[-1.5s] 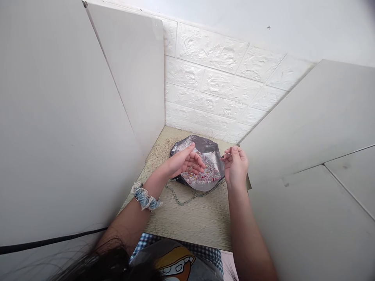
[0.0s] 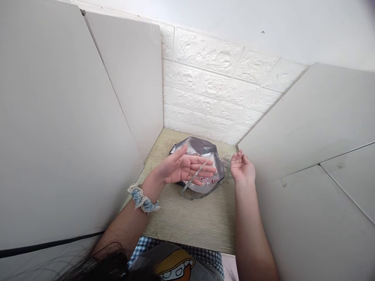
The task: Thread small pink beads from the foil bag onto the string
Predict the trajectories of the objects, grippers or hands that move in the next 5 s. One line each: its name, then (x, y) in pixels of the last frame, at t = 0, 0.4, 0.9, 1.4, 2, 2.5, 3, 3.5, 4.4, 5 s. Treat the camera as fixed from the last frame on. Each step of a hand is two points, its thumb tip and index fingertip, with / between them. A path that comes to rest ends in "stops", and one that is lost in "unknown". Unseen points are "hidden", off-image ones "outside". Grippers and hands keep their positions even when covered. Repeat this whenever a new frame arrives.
beaded string: (187, 186) (187, 185) (186, 185) (180, 192) (175, 200) stops
left hand: (186, 145)/(212, 164) (192, 153)/(212, 166) (192, 151)/(210, 169) (189, 149)/(187, 170) (199, 157)/(198, 175) (204, 164)/(206, 174) (201, 156)/(198, 162) (195, 150)/(195, 154) (200, 160)/(198, 165) (201, 158)/(201, 163)
right hand: (243, 157)/(244, 155) (242, 154)/(243, 152) (243, 154)/(243, 153) (237, 149)/(236, 150) (220, 169)/(218, 172) (204, 170)/(205, 173) (204, 159)/(204, 162) (203, 166)/(201, 168) (202, 164)/(200, 166) (203, 156)/(202, 155)

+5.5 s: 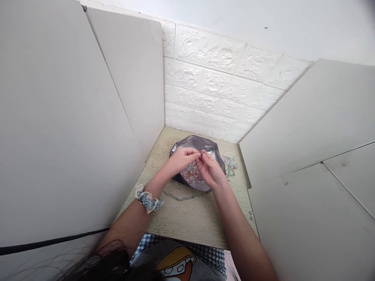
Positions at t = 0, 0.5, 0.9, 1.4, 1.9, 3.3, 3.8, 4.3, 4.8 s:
left hand: (201, 155)/(203, 159) (201, 154)/(202, 159) (201, 154)/(201, 159) (203, 152)/(202, 161) (197, 147)/(196, 154) (196, 147)/(195, 154) (195, 148)/(195, 154) (194, 146)/(192, 153) (200, 155)/(199, 162)
right hand: (202, 155)/(203, 152) (201, 155)/(200, 153) (202, 156)/(200, 157) (201, 158)/(199, 158) (199, 161)/(193, 161) (196, 167)/(193, 170) (196, 167)/(193, 169) (197, 167)/(192, 167) (200, 156)/(199, 155)

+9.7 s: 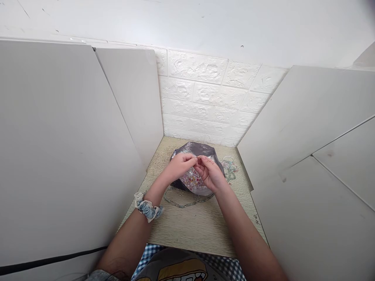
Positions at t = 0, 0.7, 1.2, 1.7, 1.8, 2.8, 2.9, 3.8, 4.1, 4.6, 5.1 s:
right hand: (202, 157)/(200, 158) (202, 157)/(200, 158) (201, 159)/(200, 158) (200, 159)/(199, 159) (201, 159)/(199, 159) (199, 159)/(197, 159) (199, 159)/(197, 159) (197, 161)/(194, 158) (202, 161)/(196, 161) (210, 157)/(204, 155) (238, 152)/(236, 153)

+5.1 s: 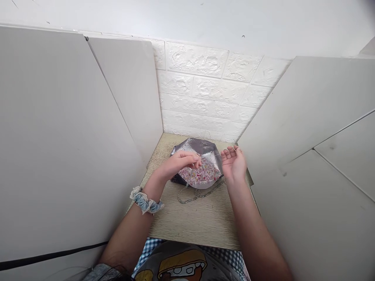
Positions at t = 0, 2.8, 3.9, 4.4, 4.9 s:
left hand: (199, 160)/(196, 170) (191, 150)/(194, 154) (195, 153)/(199, 160) stops
right hand: (238, 147)/(236, 148) (220, 136)/(214, 134) (213, 169)/(216, 171) (219, 169)/(216, 169) (217, 173)/(216, 173)

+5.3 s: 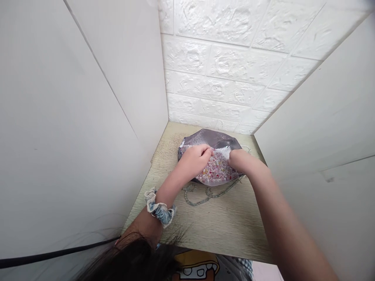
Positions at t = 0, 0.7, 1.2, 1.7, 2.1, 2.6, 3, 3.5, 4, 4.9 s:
left hand: (210, 150)/(213, 159) (210, 150)/(213, 159) (212, 151)/(213, 158) (212, 155)/(208, 163) (218, 152)/(209, 162) (220, 153)/(211, 165) (222, 154)/(214, 167) (222, 157)/(216, 169) (221, 156)/(215, 166) (223, 158)/(217, 168)
right hand: (231, 163)/(230, 167) (234, 165)/(229, 168) (226, 163)/(226, 167) (224, 157)/(221, 156) (225, 155)/(223, 155) (225, 156)/(222, 155) (227, 156)/(224, 156) (228, 157)/(225, 157) (228, 156)/(223, 154) (228, 157)/(223, 154)

